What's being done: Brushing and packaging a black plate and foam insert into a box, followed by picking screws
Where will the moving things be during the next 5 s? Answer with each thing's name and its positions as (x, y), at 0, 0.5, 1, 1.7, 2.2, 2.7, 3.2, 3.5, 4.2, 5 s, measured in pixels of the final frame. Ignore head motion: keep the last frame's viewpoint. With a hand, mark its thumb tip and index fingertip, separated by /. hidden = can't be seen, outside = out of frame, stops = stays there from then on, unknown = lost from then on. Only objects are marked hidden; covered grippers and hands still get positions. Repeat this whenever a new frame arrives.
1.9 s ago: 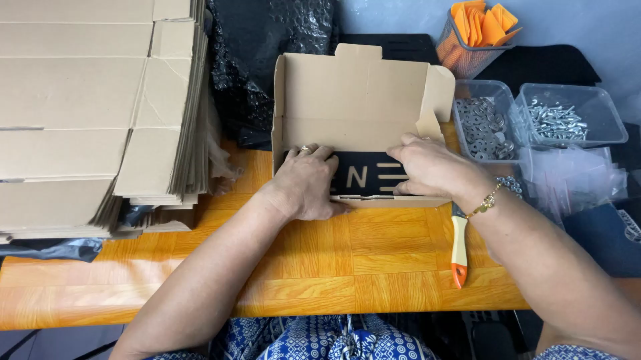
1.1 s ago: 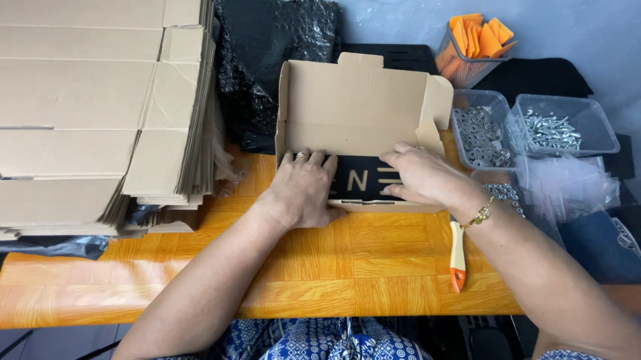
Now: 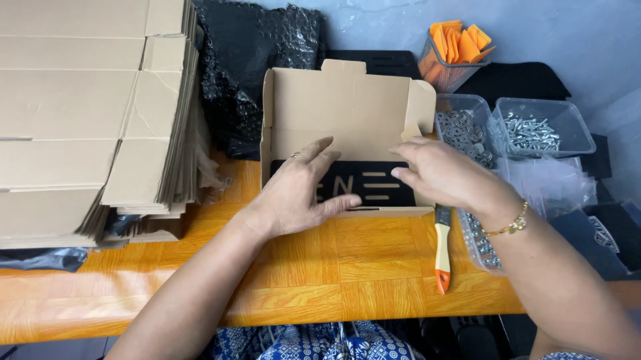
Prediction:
black foam sheet: hidden hidden hidden hidden (531, 80) (532, 79) (502, 57) (531, 40) (615, 46) (365, 249)
left hand: (357, 198)/(336, 154) (375, 176)/(369, 182) (373, 148)/(375, 152) (384, 150)/(384, 153) (384, 156)/(386, 158) (383, 159)/(383, 161) (384, 159)/(383, 164) (390, 159)/(387, 165) (400, 161)/(394, 161) (316, 244)/(324, 228)
right hand: (394, 168)/(392, 154) (500, 92)/(501, 97) (474, 87)/(498, 81) (469, 82)/(481, 85) (462, 90)/(475, 85) (471, 81)/(480, 82) (505, 55)/(514, 53) (540, 38)/(537, 38) outside (444, 244)/(443, 231)

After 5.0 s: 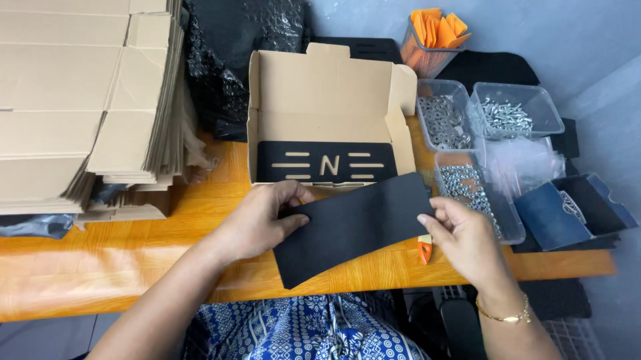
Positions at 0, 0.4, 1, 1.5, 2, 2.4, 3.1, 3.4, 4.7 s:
black foam sheet: (353, 226) (331, 225) (324, 227) (326, 227) stops
paintbrush with orange-tipped handle: (426, 225) (425, 211) (455, 214) (355, 226) (458, 221) (388, 215) (383, 216) (415, 226) (366, 245)
left hand: (305, 221)/(313, 205) (274, 213)/(288, 199) (319, 249)/(315, 220) (320, 248)/(308, 218) (315, 245)/(308, 222) (316, 246)/(310, 220) (314, 247)/(296, 218) (308, 231)/(303, 213) (304, 232)/(303, 214)
right hand: (428, 220)/(426, 208) (412, 246)/(428, 222) (463, 227)/(463, 218) (364, 233)/(369, 226) (469, 223)/(471, 220) (397, 223)/(397, 226) (393, 225)/(393, 221) (423, 232)/(429, 232) (375, 249)/(377, 253)

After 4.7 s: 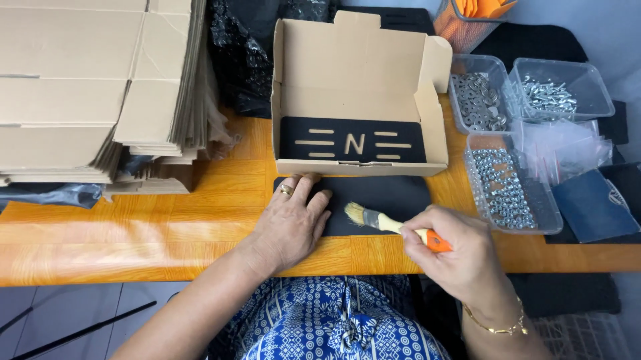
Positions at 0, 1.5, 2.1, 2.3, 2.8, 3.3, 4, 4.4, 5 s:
paintbrush with orange-tipped handle: (395, 226) (452, 202) (457, 203) (411, 204) (355, 205) (332, 200) (493, 208) (342, 228) (410, 229)
left hand: (329, 211)/(329, 193) (330, 212)/(327, 193) (321, 201)/(320, 187) (288, 192)/(283, 179) (278, 202)/(284, 178) (282, 206)/(287, 177) (282, 205)/(290, 189) stops
right hand: (406, 230)/(408, 235) (461, 206)/(464, 207) (469, 207)/(472, 209) (419, 211)/(423, 215) (364, 209)/(367, 214) (341, 201)/(341, 201) (512, 210)/(516, 211) (354, 237)/(357, 238) (421, 236)/(423, 236)

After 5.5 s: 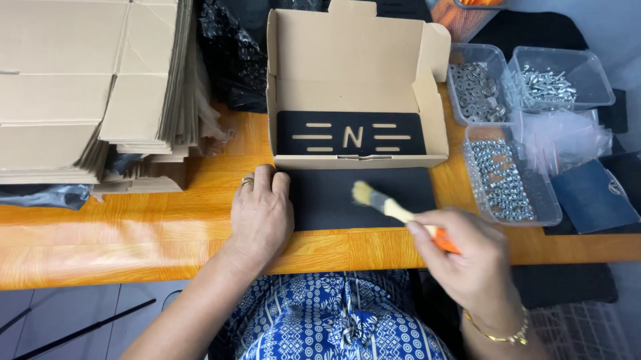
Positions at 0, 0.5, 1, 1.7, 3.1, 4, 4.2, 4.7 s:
black foam sheet: (354, 198) (340, 201) (361, 201) (363, 199) (365, 202) (374, 201) (382, 190) (376, 207)
paintbrush with orange-tipped handle: (405, 215) (446, 209) (500, 207) (316, 238) (453, 206) (449, 242) (468, 229) (554, 249)
left hand: (276, 195)/(279, 188) (309, 195)/(280, 178) (293, 195)/(292, 186) (291, 175)/(282, 200) (287, 188)/(286, 187) (310, 202)/(309, 203) (304, 207)/(316, 205) (293, 243)/(317, 240)
right hand: (414, 226)/(416, 224) (451, 220)/(455, 221) (514, 211)/(516, 214) (316, 263)/(322, 249) (464, 219)/(468, 218) (463, 254)/(466, 255) (471, 240)/(477, 235) (567, 261)/(573, 250)

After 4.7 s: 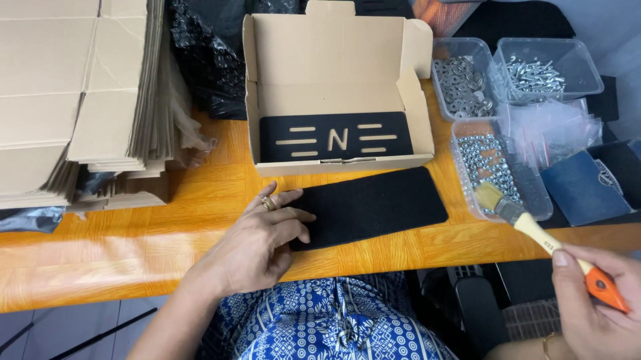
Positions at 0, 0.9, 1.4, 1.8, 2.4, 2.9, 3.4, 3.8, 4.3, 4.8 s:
black foam sheet: (363, 208) (366, 211) (356, 207) (356, 208) (357, 209) (355, 210) (350, 207) (351, 205) (344, 206) (346, 208)
paintbrush with orange-tipped handle: (545, 241) (390, 220) (388, 217) (406, 226) (402, 239) (413, 237) (426, 229) (318, 231) (311, 245) (490, 231)
left hand: (280, 248)/(304, 244) (311, 232)/(296, 232) (300, 224)/(298, 190) (298, 226)/(297, 186) (301, 228)/(273, 196) (301, 231)/(283, 204) (278, 197)/(281, 181) (267, 195)/(283, 175) (262, 199)/(279, 174) (267, 199)/(273, 171)
right hand: (558, 253)/(564, 241) (402, 242)/(403, 241) (398, 238)/(402, 233) (414, 251)/(419, 245) (417, 254)/(419, 254) (423, 251)/(427, 249) (433, 237)/(439, 238) (328, 255)/(329, 239) (322, 268)/(320, 253) (506, 227)/(510, 230)

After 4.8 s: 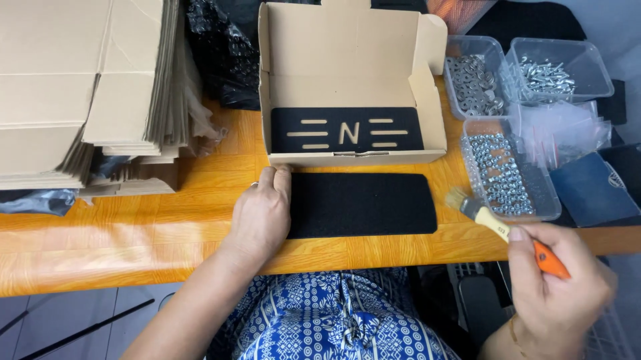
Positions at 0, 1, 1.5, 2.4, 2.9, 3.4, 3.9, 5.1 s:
paintbrush with orange-tipped handle: (502, 230) (475, 205) (480, 221) (481, 218) (433, 202) (427, 222) (451, 240) (442, 220)
left hand: (276, 193)/(282, 165) (270, 197)/(278, 167) (269, 201)/(279, 170) (295, 191)/(281, 173) stops
right hand: (519, 227)/(522, 229) (477, 211)/(482, 211) (469, 251)/(477, 241) (482, 227)/(487, 213) (435, 222)/(436, 207) (430, 247)/(430, 232) (459, 260)/(458, 248) (448, 239)/(446, 224)

